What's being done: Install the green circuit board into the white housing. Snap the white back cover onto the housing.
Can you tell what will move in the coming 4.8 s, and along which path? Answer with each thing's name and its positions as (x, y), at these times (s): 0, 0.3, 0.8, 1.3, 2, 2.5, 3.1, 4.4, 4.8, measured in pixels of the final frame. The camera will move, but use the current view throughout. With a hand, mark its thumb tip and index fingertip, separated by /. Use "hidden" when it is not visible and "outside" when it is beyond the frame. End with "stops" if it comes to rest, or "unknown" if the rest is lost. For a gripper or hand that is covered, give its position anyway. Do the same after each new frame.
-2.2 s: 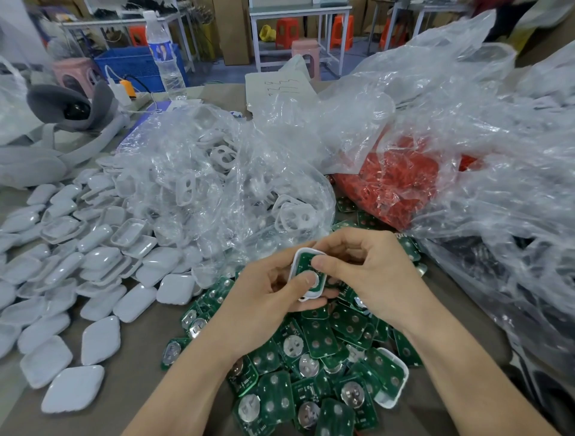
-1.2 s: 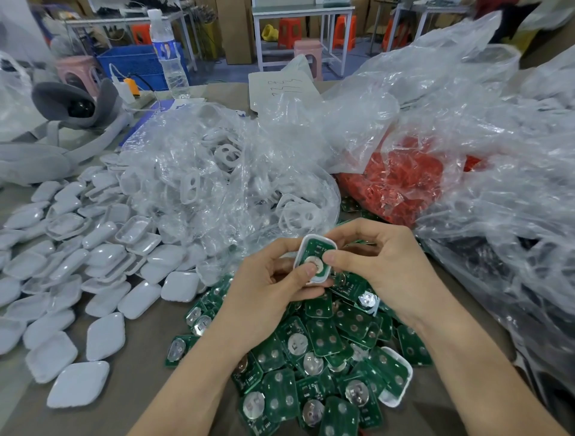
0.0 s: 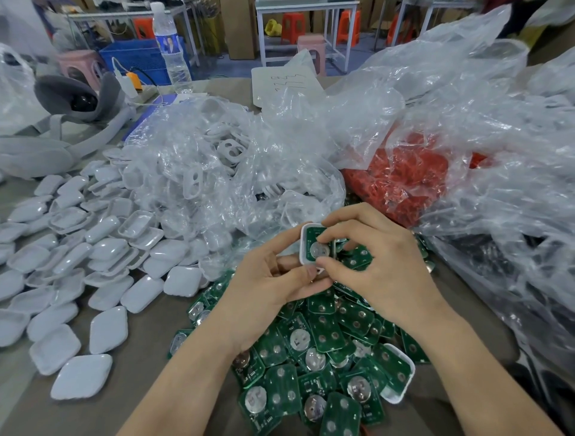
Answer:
white housing with dark oval button: (317, 245) (317, 245) (318, 246) (317, 246) (318, 249) (319, 250) (316, 252) hidden (304, 251)
green circuit board: (317, 245) (317, 245) (318, 245) (316, 246) (317, 248) (318, 249) (315, 248) hidden (304, 249)
white back cover: (182, 281) (182, 281) (182, 281) (182, 281) (182, 281) (182, 281) (182, 281) hidden (306, 231)

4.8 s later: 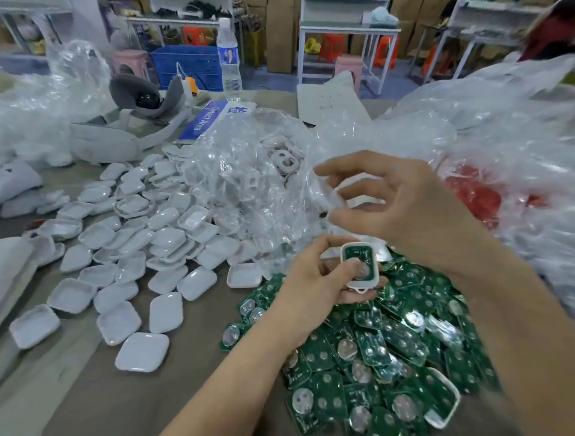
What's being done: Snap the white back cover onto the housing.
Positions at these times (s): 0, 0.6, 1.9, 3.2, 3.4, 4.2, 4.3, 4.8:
white housing with dark oval button: (359, 266) (367, 275) (378, 304) (388, 280) (388, 278) (391, 278) (390, 280) (396, 283)
white back cover: (377, 247) (385, 258) (379, 293) (385, 276) (384, 274) (387, 276) (387, 278) (391, 280)
left hand: (360, 264)/(363, 252) (370, 267)/(376, 249) (359, 296)/(395, 284) (383, 287)/(384, 271) (383, 283)/(387, 266) (384, 284)/(392, 254) (387, 287)/(390, 254) (391, 302)/(390, 263)
right hand: (322, 221)/(313, 176) (395, 258)/(384, 244) (397, 317)/(376, 273) (398, 279)/(404, 264) (395, 279)/(399, 261) (395, 293)/(394, 260) (394, 300)/(395, 263) (403, 303)/(398, 270)

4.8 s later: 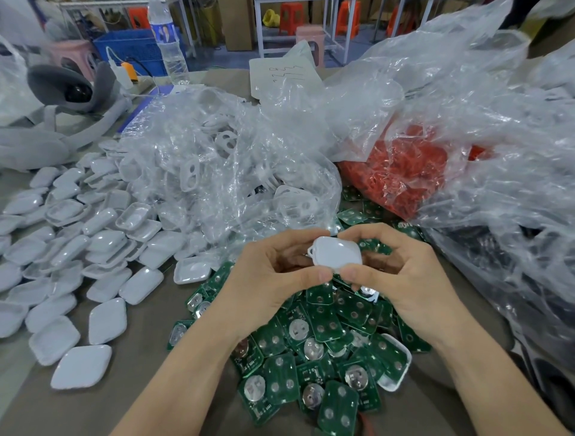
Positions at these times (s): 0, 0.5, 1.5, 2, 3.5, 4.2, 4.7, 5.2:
white housing with dark oval button: (335, 256) (337, 257) (333, 260) (331, 264) (333, 251) (338, 248) (338, 255) (335, 241)
white back cover: (337, 253) (339, 253) (334, 257) (333, 261) (334, 248) (339, 244) (337, 241) (335, 239)
left hand: (330, 276)/(331, 236) (331, 275)/(333, 238) (324, 254)/(330, 245) (326, 257)/(336, 254) (326, 256)/(332, 244) (328, 255)/(335, 242) (321, 253)/(335, 237) (337, 262)/(332, 252)
right hand: (342, 276)/(338, 242) (340, 275)/(339, 243) (338, 267)/(341, 248) (336, 266)/(340, 255) (340, 253)/(333, 233) (347, 254)/(346, 233) (338, 261)/(356, 246) (332, 254)/(336, 266)

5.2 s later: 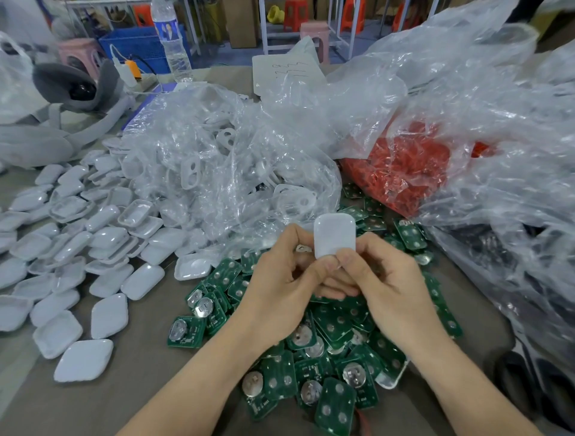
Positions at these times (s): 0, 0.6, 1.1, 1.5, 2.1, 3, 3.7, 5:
white housing with dark oval button: (334, 237) (328, 262) (335, 252) (333, 255) (329, 253) (336, 260) (333, 248) (405, 265)
white back cover: (334, 236) (329, 259) hidden hidden hidden hidden hidden hidden
left hand: (336, 259)/(331, 249) (327, 239)/(324, 253) (337, 252)/(336, 212) (329, 259)/(335, 213) (327, 248)/(324, 240) (339, 258)/(334, 249) (340, 261)/(337, 215) (399, 252)/(408, 245)
right hand: (331, 250)/(335, 263) (336, 263)/(351, 292) (357, 257)/(353, 226) (338, 254)/(337, 244) (333, 260)/(332, 245) (343, 263)/(344, 270) (343, 256)/(330, 253) (399, 258)/(398, 260)

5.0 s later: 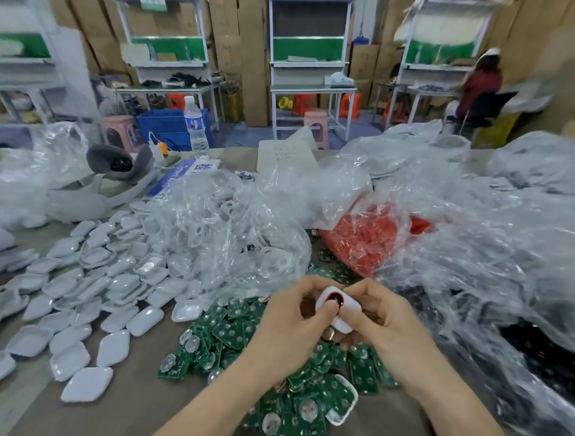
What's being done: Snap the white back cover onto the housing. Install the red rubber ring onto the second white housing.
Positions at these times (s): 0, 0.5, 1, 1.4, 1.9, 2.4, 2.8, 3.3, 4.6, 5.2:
white housing with dark oval button: (339, 308) (275, 257) (262, 258) (392, 314) (391, 327) (400, 323) stops
white housing with open holes: hidden hidden hidden hidden hidden hidden hidden hidden (310, 271) (296, 260)
red rubber ring: hidden hidden hidden hidden hidden hidden hidden hidden (409, 214) (425, 209)
left hand: (337, 300)/(344, 295) (273, 251)/(281, 244) (262, 250)/(265, 233) (376, 361)/(371, 292) (374, 344)/(379, 302) (178, 268)/(186, 254) (176, 239)/(180, 227) (188, 246)/(189, 236) (307, 263)/(313, 259) (306, 268)/(302, 237)
right hand: (336, 304)/(335, 305) (274, 259)/(271, 255) (248, 274)/(257, 242) (377, 313)/(381, 299) (373, 298)/(373, 281) (267, 239)/(255, 240) (303, 207)/(294, 205) (370, 215)/(364, 221) (403, 224)/(411, 214) (422, 206)/(433, 205)

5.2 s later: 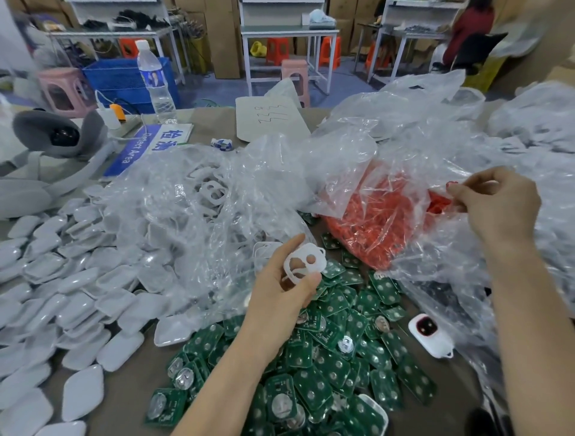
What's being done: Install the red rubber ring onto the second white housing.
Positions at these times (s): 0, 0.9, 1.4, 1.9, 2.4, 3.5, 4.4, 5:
white housing with open holes: (305, 263) (316, 261) (313, 281) (294, 272) (300, 274) (303, 277) stops
red rubber ring: (452, 188) (320, 256) (313, 261) (312, 260) (304, 263) stops
left hand: (317, 272)/(310, 234) (334, 279)/(327, 247) (316, 260)/(319, 278) (293, 264)/(308, 267) (299, 278)/(320, 270) (310, 269)/(326, 271) (306, 268)/(323, 265) (322, 271)/(324, 269)
right hand: (449, 184)/(463, 183) (325, 254)/(323, 243) (320, 261)/(313, 248) (311, 272)/(306, 253) (311, 274)/(303, 258) (312, 275)/(306, 265) (315, 264)/(308, 262) (312, 263)/(310, 265)

